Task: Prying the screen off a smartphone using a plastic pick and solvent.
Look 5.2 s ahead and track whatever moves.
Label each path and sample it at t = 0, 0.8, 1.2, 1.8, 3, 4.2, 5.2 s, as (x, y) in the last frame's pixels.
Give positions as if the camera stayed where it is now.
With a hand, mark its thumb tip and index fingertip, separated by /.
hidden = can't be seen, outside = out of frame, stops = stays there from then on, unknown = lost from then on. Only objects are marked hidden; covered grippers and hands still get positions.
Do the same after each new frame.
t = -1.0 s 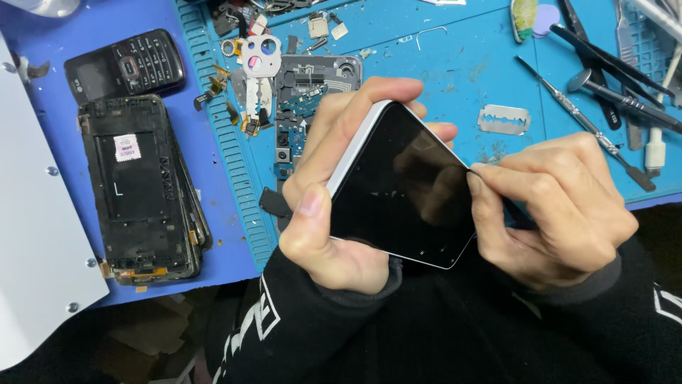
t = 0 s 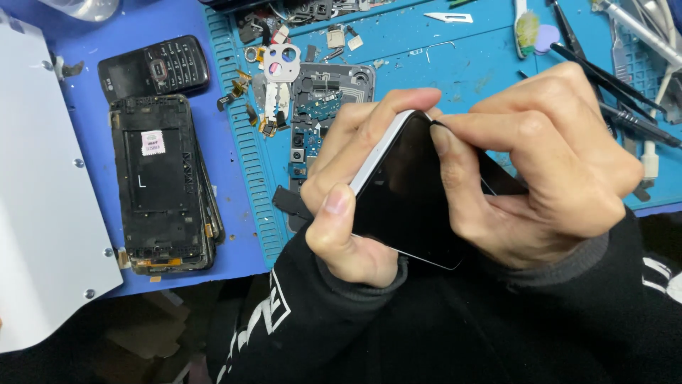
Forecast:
white smartphone with black screen: (410, 192) (363, 211) (366, 209) (374, 197) (362, 210) (342, 214) (345, 210)
black plastic pick: (496, 176) (550, 143) (571, 130) stops
double-edge razor blade: (504, 130) (504, 130) (516, 131) (521, 161) (457, 179) (457, 179) hidden
left hand: (338, 191)/(418, 105) (258, 214)/(328, 133) (251, 224)/(319, 140) (242, 228)/(316, 129) (253, 245)/(335, 147) (232, 262)/(325, 124) (259, 260)/(338, 106)
right hand: (456, 128)/(462, 128) (520, 151)/(523, 123) (514, 142)/(528, 112) (528, 177)/(520, 151) (470, 191)/(467, 174) (460, 183)/(453, 168) (472, 189)/(471, 181)

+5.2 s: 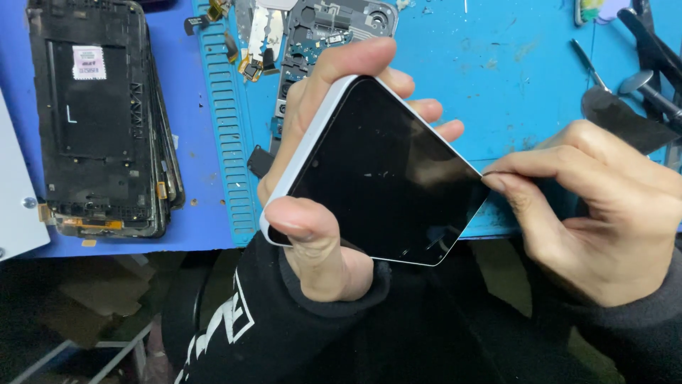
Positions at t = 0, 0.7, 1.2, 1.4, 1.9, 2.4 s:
white smartphone with black screen: (375, 176) (377, 164) (381, 167) (381, 168) (397, 184) (395, 277)
black plastic pick: (626, 118) (626, 118) (635, 112) (646, 117) (614, 159) (563, 226)
double-edge razor blade: hidden (531, 161) (532, 159) (532, 159) (546, 180) (562, 250)
left hand: (274, 231)/(368, 47) (296, 175)/(334, 61) (298, 192)/(337, 72) (290, 186)/(339, 72) (292, 236)/(372, 70) unknown
right hand: (500, 173)/(503, 163) (595, 142)/(640, 80) (598, 123)/(620, 95) (624, 128)/(632, 120) (529, 195)/(530, 175) (519, 193)/(531, 170)

